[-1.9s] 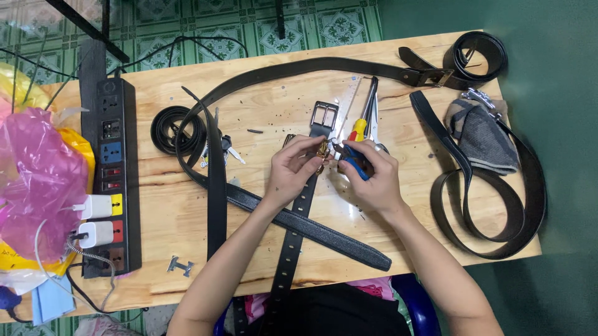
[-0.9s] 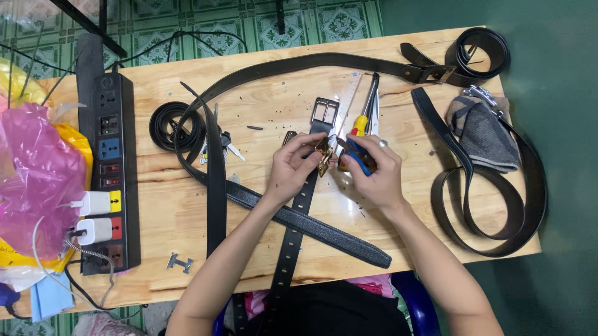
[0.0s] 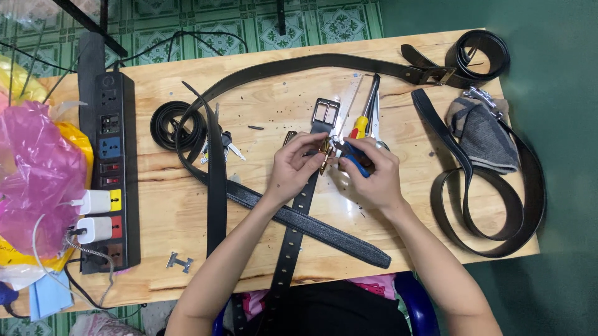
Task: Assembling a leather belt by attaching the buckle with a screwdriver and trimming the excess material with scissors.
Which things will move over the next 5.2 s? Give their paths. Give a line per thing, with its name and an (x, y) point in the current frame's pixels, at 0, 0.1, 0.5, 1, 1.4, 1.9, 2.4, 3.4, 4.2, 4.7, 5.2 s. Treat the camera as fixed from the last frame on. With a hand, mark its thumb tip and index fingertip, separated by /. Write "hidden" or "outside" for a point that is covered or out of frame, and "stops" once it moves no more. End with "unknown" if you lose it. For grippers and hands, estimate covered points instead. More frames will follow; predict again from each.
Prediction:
black and gold belt buckle: (324, 154) (322, 153) (302, 136) (306, 132) (334, 159) (334, 163) (345, 174) (337, 170) (343, 168) (340, 178) (373, 188)
blue-handled cutting pliers: (354, 157) (361, 154) (377, 138) (389, 133) (397, 135) stops
left hand: (327, 153)/(326, 132) (323, 151)/(322, 130) (288, 133)/(300, 118) (294, 137)/(294, 121) (332, 176)/(327, 142) (329, 179)/(326, 148) (336, 191)/(335, 160) (332, 187)/(330, 157) (337, 186)/(336, 144) (303, 159)/(322, 143) (308, 147)/(306, 123)
right hand: (341, 156)/(343, 140) (347, 152)/(351, 135) (368, 135)/(381, 116) (380, 136)/(391, 121) (329, 172)/(336, 144) (333, 174)/(341, 150) (333, 187)/(341, 160) (334, 180)/(338, 159) (333, 175)/(339, 154) (336, 188)/(341, 169) (368, 196)/(380, 190)

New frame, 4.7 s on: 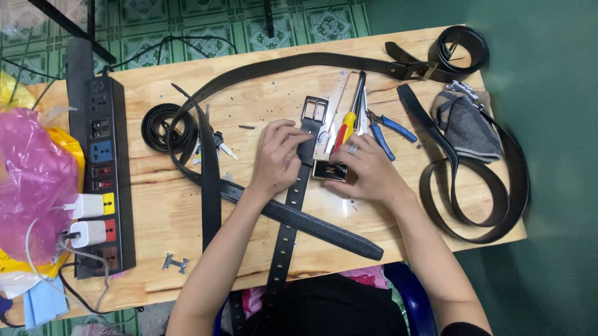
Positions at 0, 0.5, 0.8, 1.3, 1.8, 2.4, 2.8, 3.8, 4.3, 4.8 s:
black and gold belt buckle: (330, 171) (362, 179) (363, 180) (340, 182) (342, 182) (355, 186) (327, 183) (362, 182) (364, 187) (384, 192)
left hand: (294, 154)/(311, 138) (297, 142)/(295, 118) (297, 142)/(296, 120) (301, 145)/(297, 122) (296, 142)/(297, 121) (299, 143)/(300, 122) (299, 143)/(299, 123) (301, 144)/(303, 124) stops
right hand: (326, 181)/(330, 161) (358, 188)/(369, 181) (369, 190)/(371, 185) (344, 195)/(344, 187) (347, 197)/(346, 188) (363, 200)/(359, 192) (330, 196)/(328, 184) (355, 204)/(352, 191) (359, 197)/(371, 188) (393, 204)/(389, 197)

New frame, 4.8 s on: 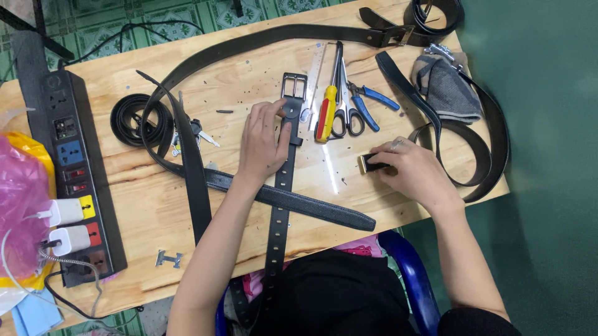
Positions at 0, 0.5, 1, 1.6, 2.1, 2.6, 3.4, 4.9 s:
black and gold belt buckle: (372, 163) (340, 165) (304, 160) (282, 161) (265, 158) (370, 66) (374, 72) (374, 72)
left hand: (288, 123)/(286, 101) (286, 124)/(285, 102) (246, 114)/(251, 97) (217, 114)/(223, 102) (196, 113)/(205, 103) (258, 113)/(254, 98) unknown
right hand: (382, 174)/(377, 167) (343, 176)/(335, 162) (301, 174)/(298, 163) (281, 177)/(275, 160) (264, 172)/(259, 161) (365, 76)/(369, 56) (448, 46)/(409, 110) (490, 217)/(479, 202)

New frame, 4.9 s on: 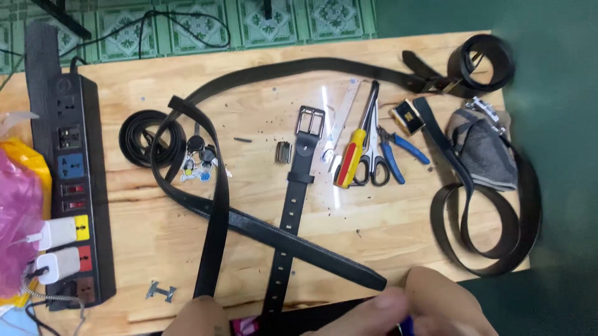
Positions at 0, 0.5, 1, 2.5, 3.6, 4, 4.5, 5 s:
small silver metal buckle clasp: (283, 152) (283, 152) (283, 152) (317, 152) (315, 152) (326, 167) (325, 170) (334, 170)
right hand: (532, 332)/(517, 305) (596, 296)/(557, 298) (451, 185)/(490, 241) (338, 179)/(348, 154) (350, 159)/(354, 147) (330, 181)/(329, 176) (334, 180)/(333, 182) (344, 180)/(343, 184)

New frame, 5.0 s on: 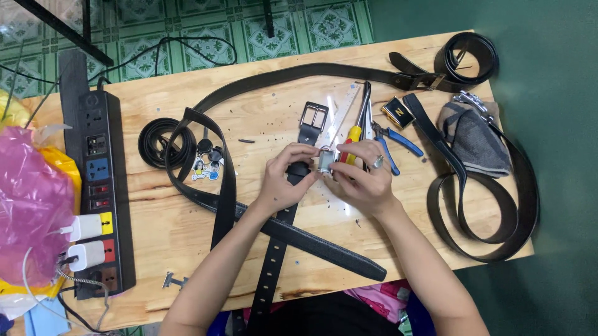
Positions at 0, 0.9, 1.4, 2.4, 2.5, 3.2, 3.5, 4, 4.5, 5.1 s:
left hand: (324, 170)/(318, 152) (320, 166)/(322, 157) (314, 161)/(322, 154) (315, 159)/(312, 150) (313, 157)/(311, 153) (319, 169)/(322, 154) (327, 175)/(324, 149) (324, 173)/(323, 149) (324, 170)/(321, 146) (327, 174)/(316, 140)
right hand: (330, 166)/(329, 169) (330, 163)/(332, 155) (322, 171)/(329, 155) (323, 169)/(327, 160) (322, 169)/(324, 163) (320, 177)/(322, 152) (321, 178)/(326, 152) (319, 178)/(325, 149) (321, 174)/(326, 149) (327, 168)/(332, 143)

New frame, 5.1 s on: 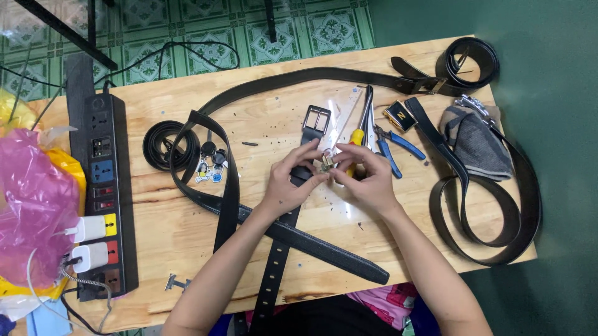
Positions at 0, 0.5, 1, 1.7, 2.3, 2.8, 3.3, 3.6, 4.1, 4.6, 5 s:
small silver metal buckle clasp: (325, 163) (326, 168) (322, 163) (322, 170) (332, 164) (331, 161) (329, 164) (328, 167) (326, 168) (276, 143) (272, 134)
left hand: (331, 175)/(320, 141) (326, 172)/(325, 152) (323, 174)/(304, 150) (328, 174)/(318, 155) (320, 170)/(320, 167) (328, 169)/(328, 163) (331, 175)/(327, 151) (332, 179)/(325, 157) (330, 178)/(323, 155) (285, 148)/(273, 129) (300, 152)/(294, 138)
right hand: (331, 169)/(335, 145) (329, 169)/(328, 165) (327, 173)/(327, 152) (328, 171)/(331, 174) (332, 172)/(331, 157) (328, 172)/(335, 147) (329, 172)/(327, 154) (329, 178)/(325, 158) (330, 176)/(326, 167) (369, 143)/(365, 139) (364, 159)/(344, 152)

